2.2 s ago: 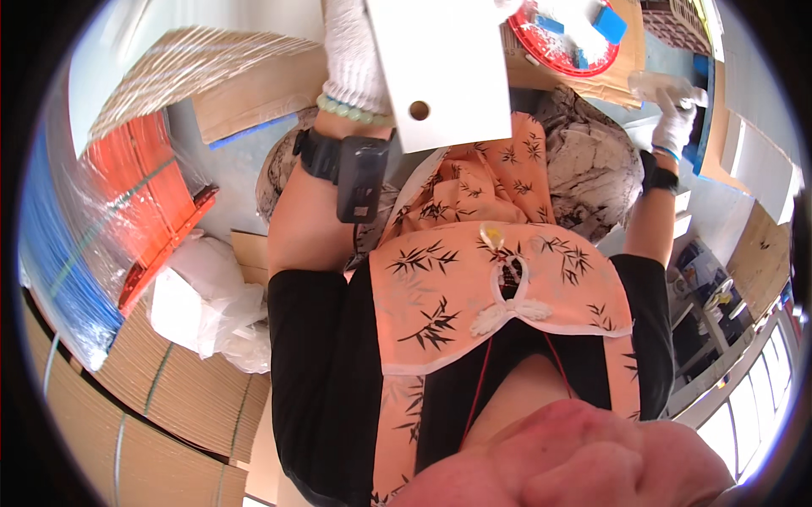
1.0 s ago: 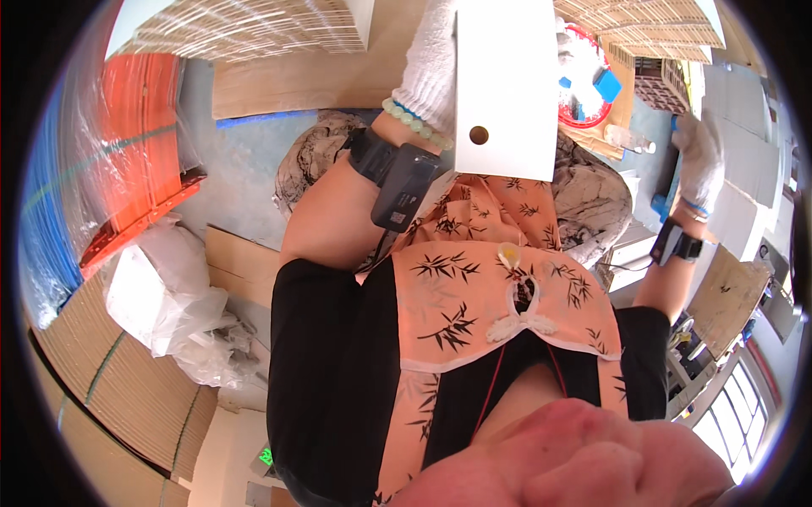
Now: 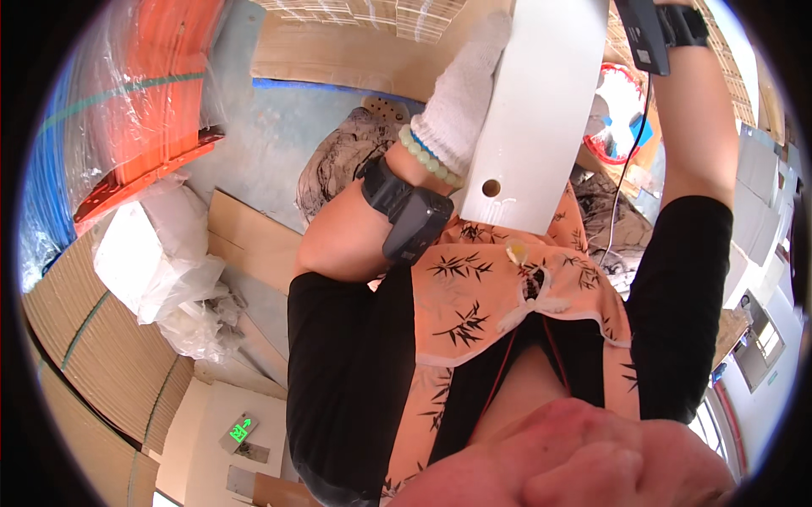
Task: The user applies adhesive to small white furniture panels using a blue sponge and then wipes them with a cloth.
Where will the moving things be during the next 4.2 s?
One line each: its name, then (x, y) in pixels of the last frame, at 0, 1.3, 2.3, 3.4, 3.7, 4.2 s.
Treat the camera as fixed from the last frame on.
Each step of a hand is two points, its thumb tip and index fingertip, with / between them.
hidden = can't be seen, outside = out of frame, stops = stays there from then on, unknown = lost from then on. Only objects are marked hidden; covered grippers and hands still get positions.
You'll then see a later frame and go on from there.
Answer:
white furniture panel with holes: (543, 95) hidden (574, 118) (549, 110) (548, 110) (565, 121)
folded cream cloth: hidden (513, 81) (595, 89) (562, 99) (563, 98) (585, 122)
left hand: (527, 16)/(582, 39) (525, 9)/(567, 13) (585, 23)/(629, 62) (556, 1)/(619, 43) (552, 2)/(618, 47) (557, 10)/(618, 56)

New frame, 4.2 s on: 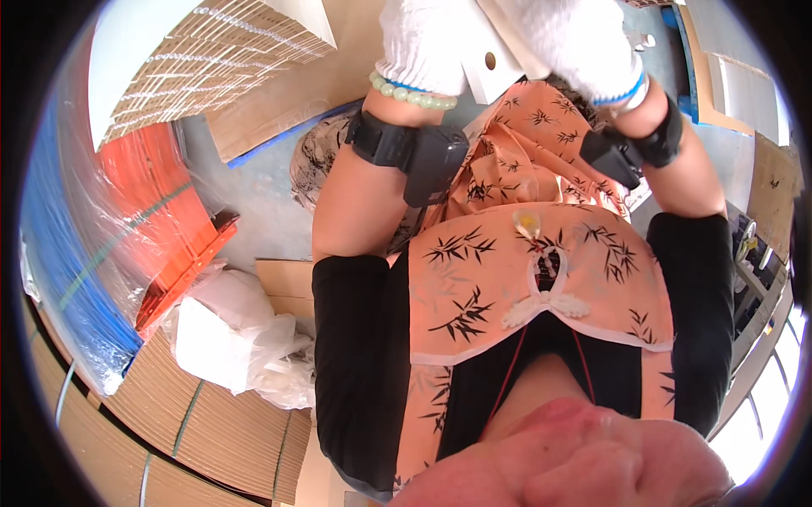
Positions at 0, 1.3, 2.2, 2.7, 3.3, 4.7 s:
white furniture panel with holes: (486, 44) (451, 17) (501, 30) (497, 54) outside (530, 75)
folded cream cloth: (514, 32) (504, 8) (603, 17) (551, 6) outside (557, 3)
clear plastic bottle: (637, 41) (637, 41) (637, 41) (637, 41) (637, 41) outside
left hand: outside outside outside (482, 9)/(507, 9) (412, 0)/outside (510, 29)/(526, 23)
right hand: outside (594, 53)/(527, 37) unknown

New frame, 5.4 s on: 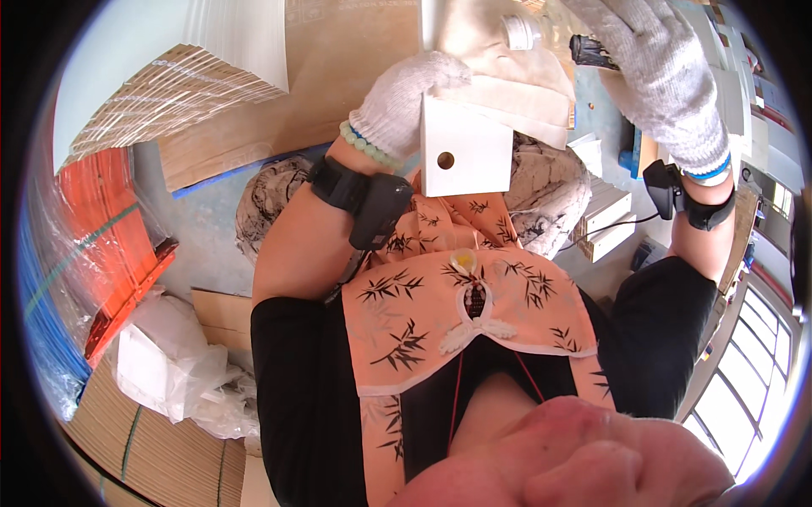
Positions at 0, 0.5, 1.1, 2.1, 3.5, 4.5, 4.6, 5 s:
white furniture panel with holes: (464, 127) (462, 122) (460, 116) (409, 101) (414, 71) (414, 102) (408, 111) (405, 110)
folded cream cloth: (501, 63) (499, 65) (499, 48) (444, 44) (601, 66) (427, 63) (418, 76) (419, 86)
clear plastic bottle: (558, 25) (570, 26) (610, 67) (582, 96) stops
left hand: (452, 91)/(460, 80) (444, 81)/(454, 75) (482, 69)/(513, 60) (370, 63)/(390, 63) outside outside outside outside
right hand: (623, 56)/outside (629, 62)/outside (613, 90)/(626, 43) (661, 144)/(659, 113) (640, 65)/(645, 41) (406, 77)/(404, 69) (398, 98)/(393, 83) (406, 92)/(392, 73)

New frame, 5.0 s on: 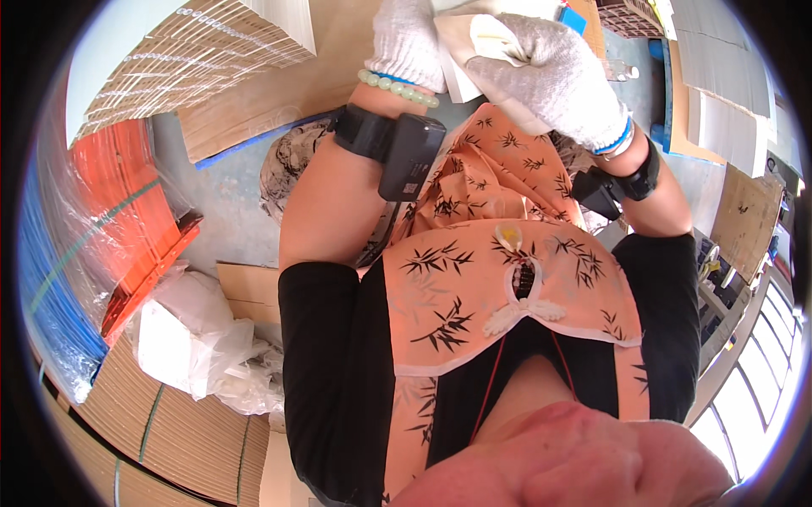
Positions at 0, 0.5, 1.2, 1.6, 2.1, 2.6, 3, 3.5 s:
white furniture panel with holes: (457, 70) (459, 72) (488, 73) (491, 65) (497, 61) (470, 91) (480, 61) hidden
folded cream cloth: (482, 41) (483, 44) (521, 68) (526, 67) (553, 59) (498, 61) (548, 93) (465, 64)
right hand: (469, 44)/(453, 27) (470, 65)/(462, 46) (478, 2)/(491, 28) (485, 2)/outside (529, 16)/outside (505, 77)/(507, 61) (494, 38)/(481, 9) (454, 75)/(450, 61)

